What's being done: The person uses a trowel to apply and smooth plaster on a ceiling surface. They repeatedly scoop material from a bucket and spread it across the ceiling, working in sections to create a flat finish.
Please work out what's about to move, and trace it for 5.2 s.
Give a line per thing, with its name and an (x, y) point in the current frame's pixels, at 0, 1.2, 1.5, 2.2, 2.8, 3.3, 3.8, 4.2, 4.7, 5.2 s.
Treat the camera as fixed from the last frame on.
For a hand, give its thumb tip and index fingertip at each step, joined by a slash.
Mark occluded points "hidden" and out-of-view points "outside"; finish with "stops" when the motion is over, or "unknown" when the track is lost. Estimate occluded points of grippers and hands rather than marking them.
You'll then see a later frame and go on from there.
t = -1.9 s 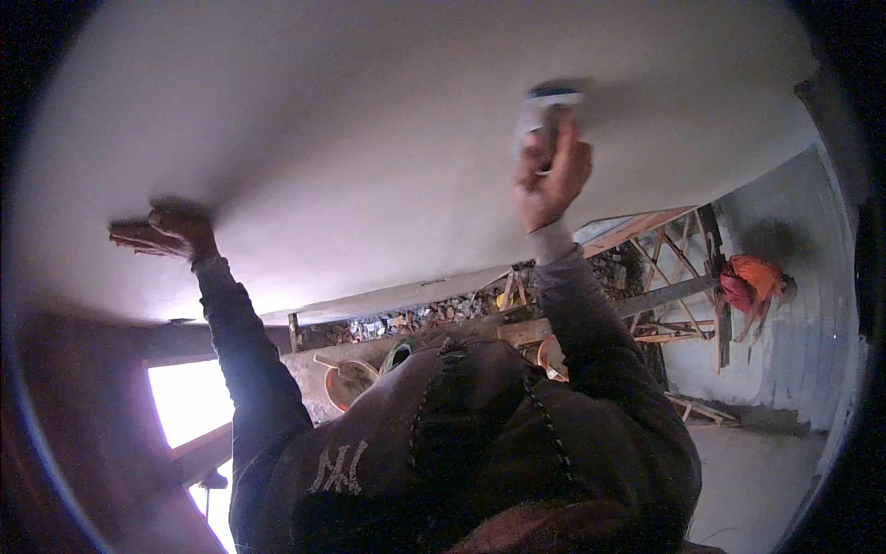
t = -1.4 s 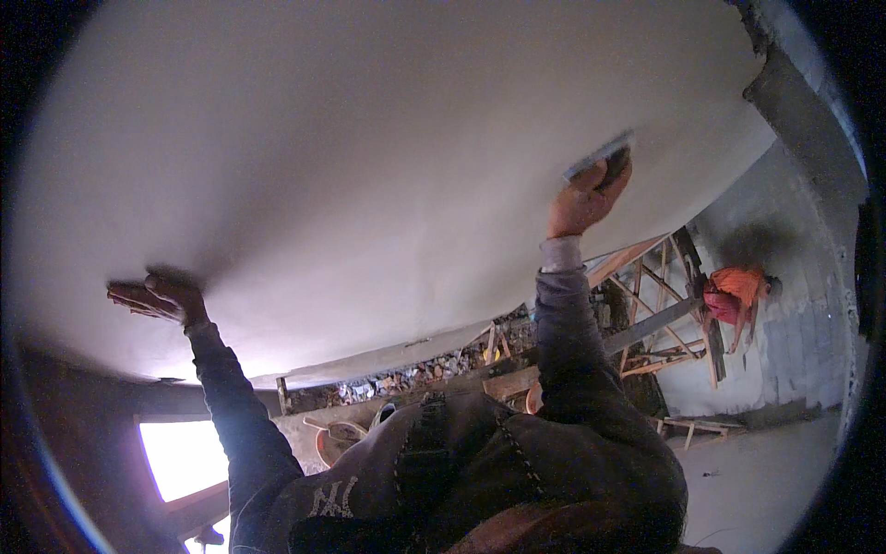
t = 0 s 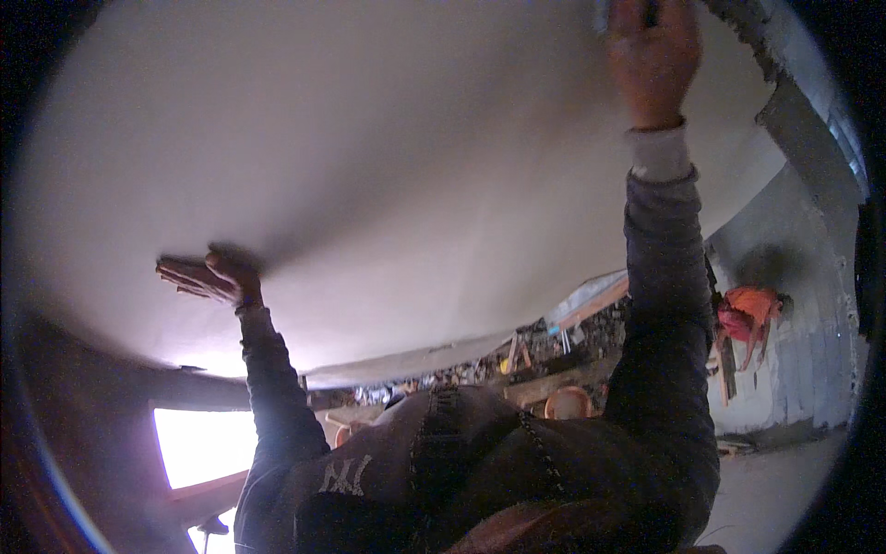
metal plastering trowel: (630, 10) (539, 171) (540, 200) (502, 252) (457, 274) (453, 267) (456, 263) (478, 232) (493, 262) (482, 297)
left hand: (211, 249)/(167, 254) (203, 267)/(208, 244) (199, 270)/(203, 244) (199, 259)/(198, 245) (191, 268)/(197, 241) (193, 272)/(206, 237) (190, 273)/(202, 243) (198, 270)/(203, 248) (197, 254)/(197, 240) (208, 247)/(208, 234)
right hand: outside (521, 177)/(566, 158) (521, 209)/(559, 196) (494, 255)/(520, 246) (439, 279)/(476, 266) (436, 280)/(467, 266) (443, 273)/(478, 262) (461, 243)/(502, 232) (485, 266)/(507, 262) (483, 297)/(487, 295)

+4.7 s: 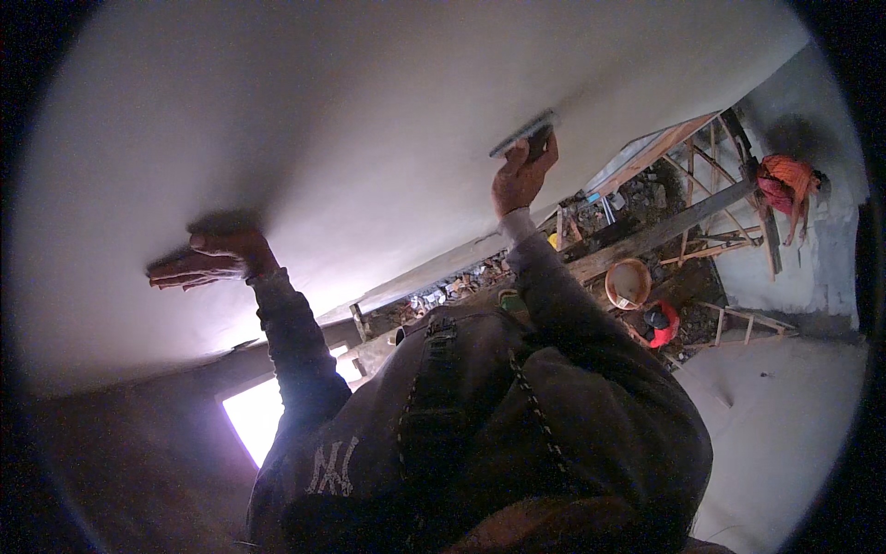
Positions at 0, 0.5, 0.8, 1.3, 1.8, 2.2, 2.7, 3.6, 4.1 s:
metal plastering trowel: (529, 136) (521, 178) (549, 118) (538, 127) (473, 140) (473, 159) (510, 115) (499, 82) outside
left hand: (197, 239)/(192, 225) (205, 227)/(199, 214) (201, 238)/(192, 228) (198, 260)/(193, 235) (192, 244)/(196, 213) (209, 249)/(208, 208) (211, 247)/(216, 206) (208, 247)/(206, 215) (201, 246)/(199, 216)
right hand: (520, 142)/(545, 134) (523, 178)/(526, 175) (549, 124)/(564, 119) (528, 137)/(552, 125) (454, 159)/(497, 132) (463, 175)/(501, 152) (497, 130)/(533, 100) (522, 112)/(503, 82) (523, 4)/outside

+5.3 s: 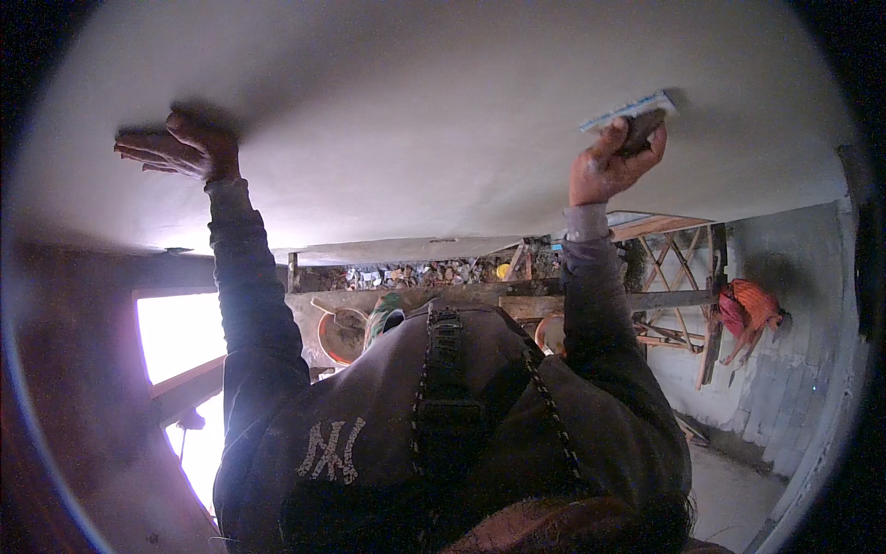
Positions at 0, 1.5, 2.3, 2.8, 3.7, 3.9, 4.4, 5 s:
metal plastering trowel: (631, 116) (590, 166) (488, 185) (514, 179) (494, 202) (473, 192) (484, 208) (481, 208)
left hand: (171, 131)/(177, 105) (182, 129)/(172, 115) (175, 127)/(166, 110) (174, 121)/(155, 121) (178, 118)/(156, 119) (176, 119)/(153, 122) (176, 117)/(156, 116) (172, 126)/(161, 116)
right hand: (618, 127)/(636, 118) (589, 169)/(599, 175) (497, 186)/(501, 194) (509, 183)/(512, 188) (493, 201)/(493, 209) (475, 196)/(476, 200) (483, 207)/(484, 211) (487, 208)/(480, 209)

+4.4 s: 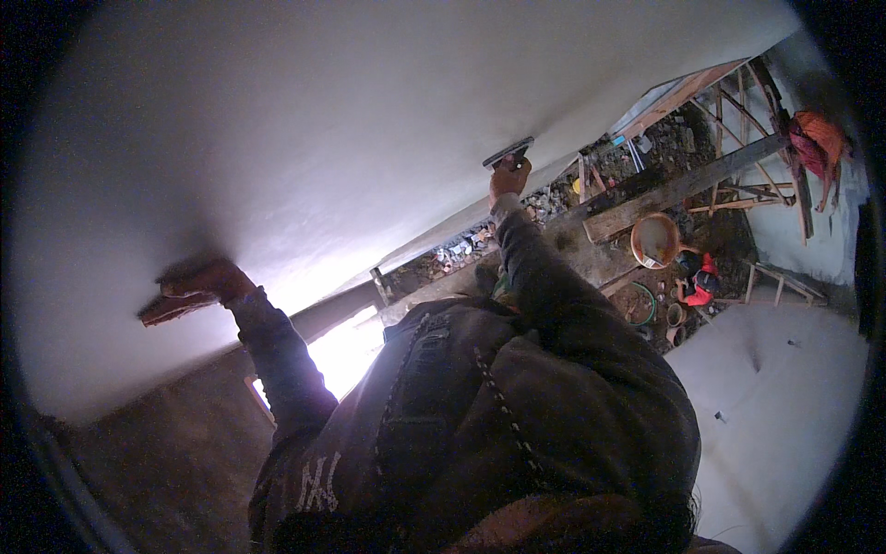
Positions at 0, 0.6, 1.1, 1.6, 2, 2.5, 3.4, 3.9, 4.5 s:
metal plastering trowel: (508, 155) (504, 156) (518, 154) (500, 163) (494, 125) (478, 165) (466, 163) (461, 170) (457, 171)
left hand: (185, 253)/(168, 268) (186, 262)/(170, 265) (185, 269)/(171, 271) (185, 272)/(171, 273) (183, 272)/(171, 270) (188, 270)/(177, 270) (192, 257)/(179, 259) stops
right hand: (505, 155)/(510, 157) (510, 153)/(504, 157) (510, 155)/(526, 149) (500, 158)/(508, 157) (486, 139)/(510, 129) (472, 166)/(487, 158) (462, 169)/(471, 167) (474, 162)/(481, 164) (460, 169)/(470, 168)

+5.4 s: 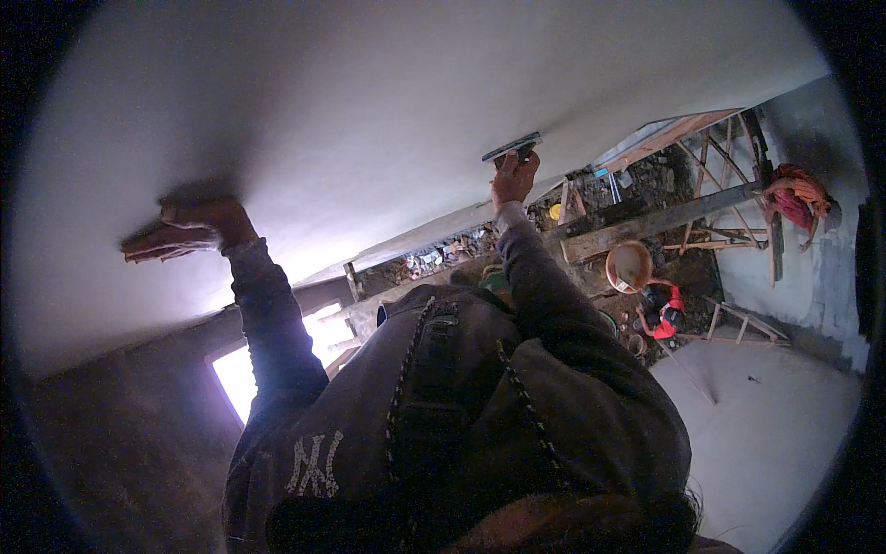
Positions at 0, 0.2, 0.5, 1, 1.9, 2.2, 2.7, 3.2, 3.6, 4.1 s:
metal plastering trowel: (512, 148) (505, 165) (519, 121) (543, 148) (564, 66) (496, 15) hidden hidden hidden (607, 230)
left hand: (176, 212)/(161, 213) (176, 208)/(166, 197) (174, 213)/(169, 200) (186, 210)/(179, 195) (202, 174)/(173, 189) (181, 186)/(149, 213) (172, 204)/(135, 241) (172, 204)/(135, 236) (167, 208)/(131, 236) (114, 263)/(80, 290)
right hand: (513, 151)/(521, 150) (511, 161)/(507, 161) (520, 127)/(521, 129) (538, 144)/(545, 147) (547, 82)/(577, 63) (509, 44)/outside unknown

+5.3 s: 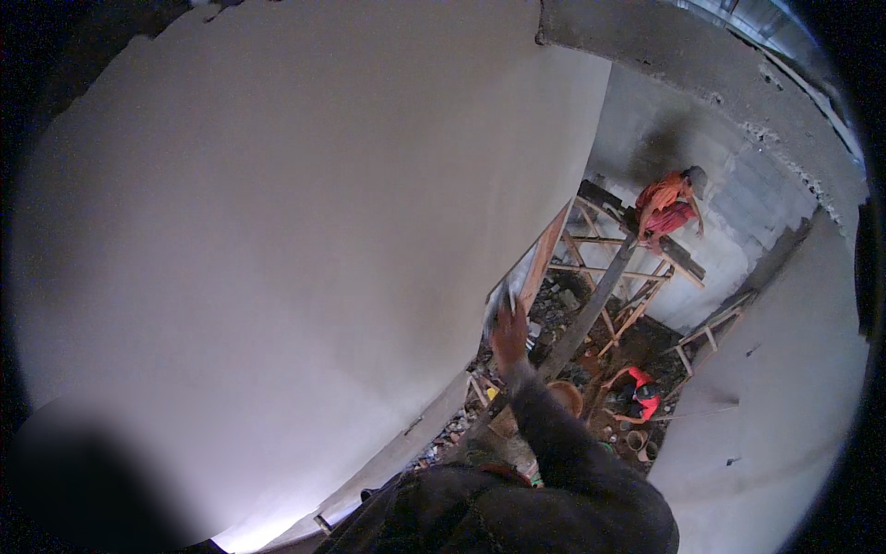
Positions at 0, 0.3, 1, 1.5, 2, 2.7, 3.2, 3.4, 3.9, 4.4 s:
metal plastering trowel: (500, 307) (490, 117) (511, 83) (532, 56) (485, 43) (493, 37) (522, 15) (460, 38) (419, 31) (520, 91)
right hand: (505, 311)/(509, 300) (497, 126)/(512, 103) (519, 85)/(527, 62) (530, 60)/(538, 37) (506, 47)/(505, 19) (504, 37)/(504, 6) (509, 24)/outside (482, 37)/(475, 4) (431, 54)/(421, 15) (523, 85)/(531, 62)

